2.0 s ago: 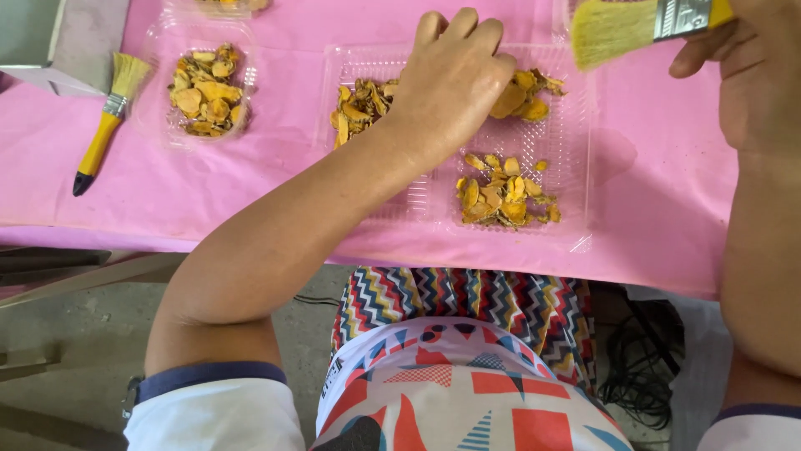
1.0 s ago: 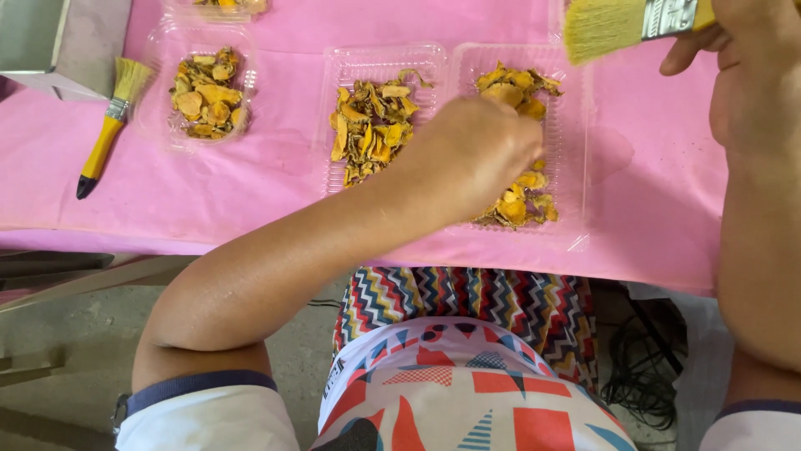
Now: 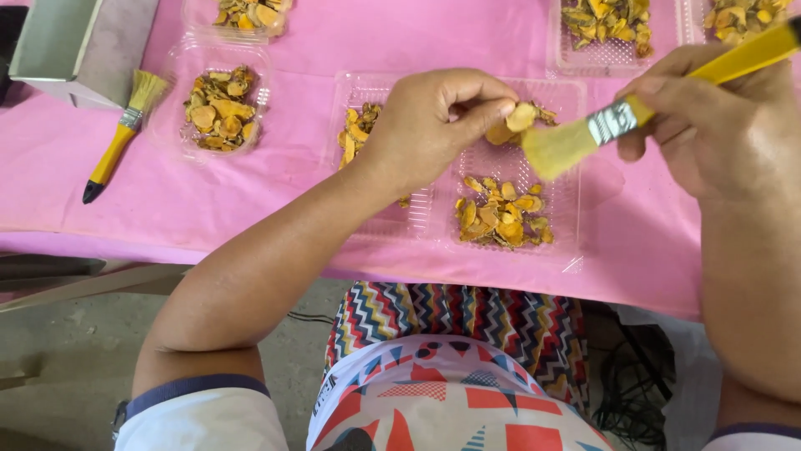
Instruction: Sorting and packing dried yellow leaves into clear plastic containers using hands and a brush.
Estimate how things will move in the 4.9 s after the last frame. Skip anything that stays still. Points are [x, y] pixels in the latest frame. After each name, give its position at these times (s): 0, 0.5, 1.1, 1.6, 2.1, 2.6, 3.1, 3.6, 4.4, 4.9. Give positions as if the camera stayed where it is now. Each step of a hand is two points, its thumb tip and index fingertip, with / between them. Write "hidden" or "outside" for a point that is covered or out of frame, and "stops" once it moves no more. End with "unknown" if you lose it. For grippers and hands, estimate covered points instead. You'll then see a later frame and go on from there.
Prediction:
yellow-handled paintbrush: [638, 110] [680, 69] [669, 69] [664, 71] [666, 70] [628, 176] [675, 72] [650, 89] [646, 79] [640, 82]
round dried yellow slice: hidden hidden hidden hidden hidden [517, 115] [531, 119] [552, 110] [524, 91] hidden
left hand: [511, 108]/[522, 104] [495, 127]/[492, 129] [503, 231]/[508, 249] [517, 240]/[512, 250] [519, 237]/[521, 239] [510, 100]/[520, 103] [512, 102]/[528, 98] [545, 92]/[552, 85] [505, 110]/[515, 95] [499, 146]/[496, 142]
right hand: [642, 90]/[629, 104] [709, 46]/[680, 51] [699, 43]/[688, 47] [689, 49]/[672, 59] [688, 42]/[670, 58] [590, 159]/[589, 158] [724, 41]/[707, 46] [646, 61]/[639, 73] [633, 65]/[618, 84] [625, 65]/[622, 86]

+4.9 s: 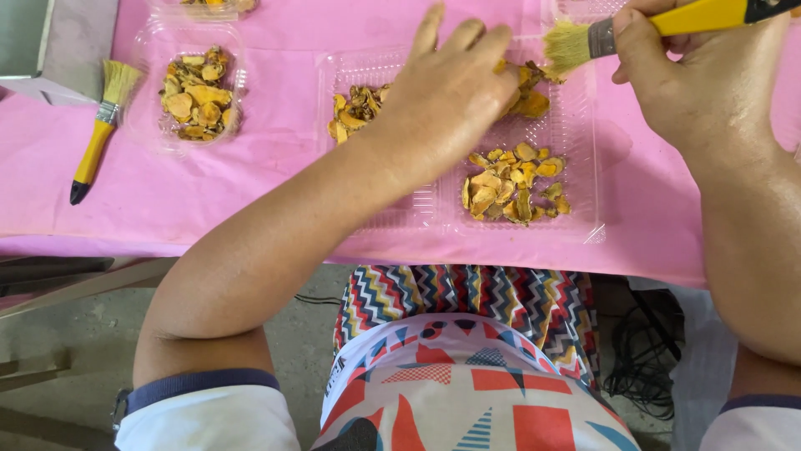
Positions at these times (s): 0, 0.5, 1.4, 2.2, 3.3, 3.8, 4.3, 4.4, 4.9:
yellow-handled paintbrush: [645, 30] [647, 31] [667, 22] [661, 71] [669, 29] [664, 28] stops
small dried yellow slice: hidden hidden [501, 151] [498, 63] hidden hidden hidden hidden hidden
left hand: [491, 115]/[487, 111] [481, 180]/[490, 196] [477, 139]/[492, 149] [495, 55]/[486, 13] [524, 181]/[519, 168] [477, 194]/[508, 209] [487, 213]/[487, 231] [477, 215]/[489, 229] [468, 214]/[471, 232]
right hand: [627, 12]/[624, 37] [634, 10]/[628, 42] outside/[646, 13] [658, 57]/[646, 45] outside/[672, 0] outside outside/[662, 6] outside outside

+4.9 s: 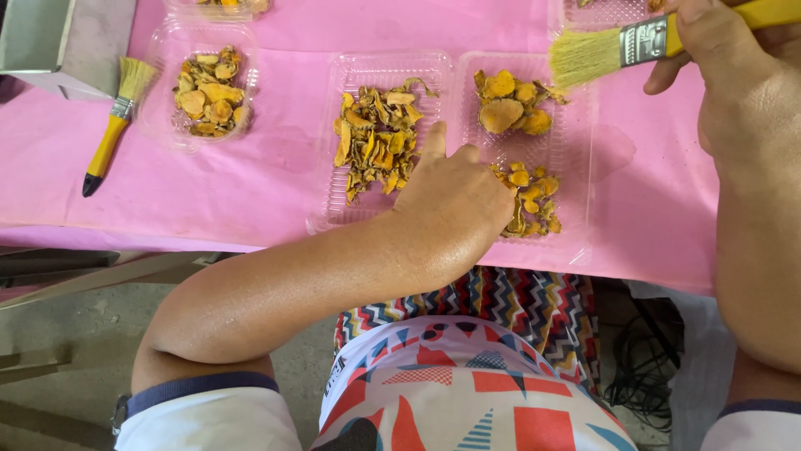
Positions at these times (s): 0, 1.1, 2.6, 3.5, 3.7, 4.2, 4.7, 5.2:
yellow-handled paintbrush: [666, 36] [651, 105] [633, 97] [664, 42] [663, 45] [650, 130] [617, 169] [671, 48]
oblong dried yellow slice: hidden [517, 162] [517, 135] hidden hidden hidden hidden hidden
large ragged dried yellow slice: hidden hidden hidden hidden hidden [512, 165] [492, 119] [522, 81]
left hand: [473, 215]/[476, 234] [501, 164]/[488, 185] [507, 120]/[510, 122] [488, 202]/[489, 222] [483, 189]/[495, 197] [505, 156]/[512, 162] [487, 116]/[504, 118] [509, 75]/[517, 64]
right hand: outside [663, 96]/[645, 73] [650, 67]/[633, 84] outside/[677, 30] [689, 5]/[673, 21] [680, 76]/[655, 91] [588, 164]/[582, 161] [689, 16]/[679, 22]

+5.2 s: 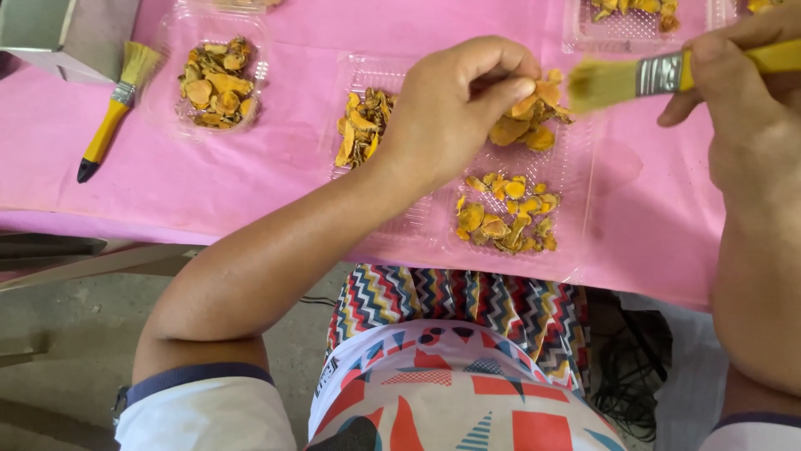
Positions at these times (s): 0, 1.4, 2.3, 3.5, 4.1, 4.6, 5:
yellow-handled paintbrush: [685, 71] [660, 72] [669, 72] [681, 106] [714, 111] [762, 48] [735, 43]
thin dried yellow slice: hidden hidden hidden [544, 147] [542, 137] [536, 102] hidden
left hand: [527, 88]/[536, 78] [493, 234]/[502, 247] [514, 211]/[522, 226] [530, 158]/[525, 164] [514, 131]/[516, 126] [541, 110]/[521, 106] [521, 100]/[524, 101]
right hand: [705, 42]/[694, 47] [656, 52]/[651, 65] [661, 49]/[660, 52] [702, 53]/[690, 45] [675, 139]/[721, 95] [719, 85]/[744, 22] [775, 15]/[734, 24]

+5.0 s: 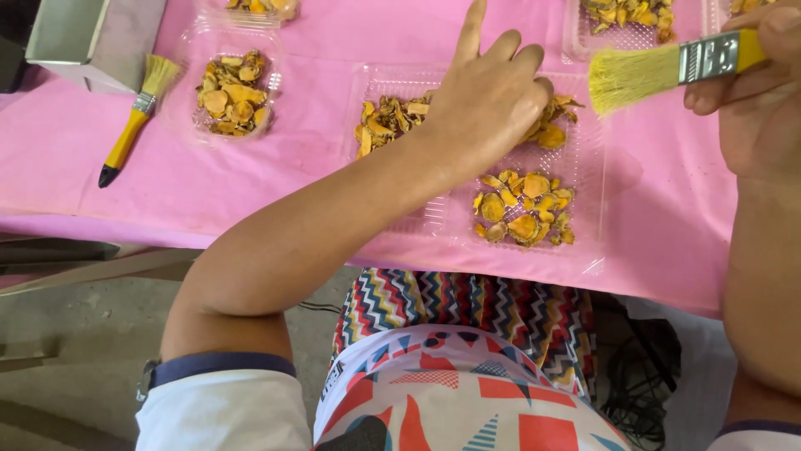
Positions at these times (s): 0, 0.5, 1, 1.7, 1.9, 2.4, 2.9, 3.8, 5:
yellow-handled paintbrush: [728, 54] [705, 63] [642, 161] [656, 126] [706, 65] [698, 70] [690, 72] [634, 168] [692, 70]
thin dried yellow slice: hidden hidden hidden [525, 142] [519, 91] hidden hidden hidden hidden
left hand: [522, 109]/[524, 109] [521, 175]/[531, 185] [534, 164]/[537, 159] [516, 149]/[514, 156] [513, 96]/[489, 114] [489, 124]/[485, 135] [512, 186]/[517, 197] [500, 131]/[503, 148] [504, 180]/[502, 176]
right hand: [766, 27]/[727, 36] [737, 32]/[714, 38] [687, 141]/[680, 162] [657, 105]/[634, 105] [730, 41]/[710, 49] [727, 43]/[703, 50] [719, 44]/[703, 46] [606, 174]/[592, 180] [723, 43]/[701, 44]

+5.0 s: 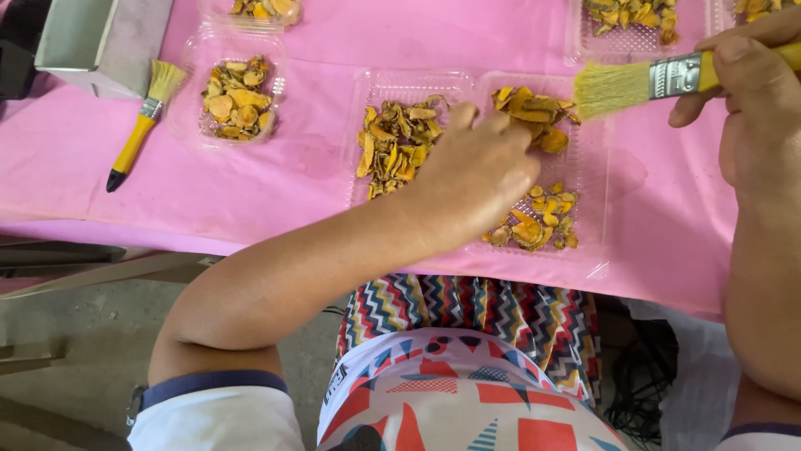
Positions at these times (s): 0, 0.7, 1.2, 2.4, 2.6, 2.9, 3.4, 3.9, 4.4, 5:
yellow-handled paintbrush: [698, 71] [661, 141] [657, 155] [692, 74] [687, 75] [687, 73] [693, 81] [669, 121] [699, 111] [720, 57]
bright orange-yellow dried slice: hidden hidden hidden hidden hidden hidden [542, 215] [524, 126] [550, 95] hidden
left hand: [508, 182]/[507, 178] [534, 156]/[533, 161] [530, 117]/[517, 135] [528, 146]/[513, 152] [532, 223]/[523, 230] [526, 213]/[528, 229] [537, 204]/[522, 225] [524, 116]/[525, 111] [542, 83]/[546, 73] [534, 134]/[529, 133]
right hand: [730, 44]/[707, 44] [695, 108]/[680, 80] [612, 146]/[613, 159] [717, 47]/[708, 50] [710, 51]/[700, 55] [709, 37]/[692, 51] [691, 64]/[665, 70] [688, 116]/[685, 86] [714, 104]/[691, 117] [753, 30]/[725, 30]

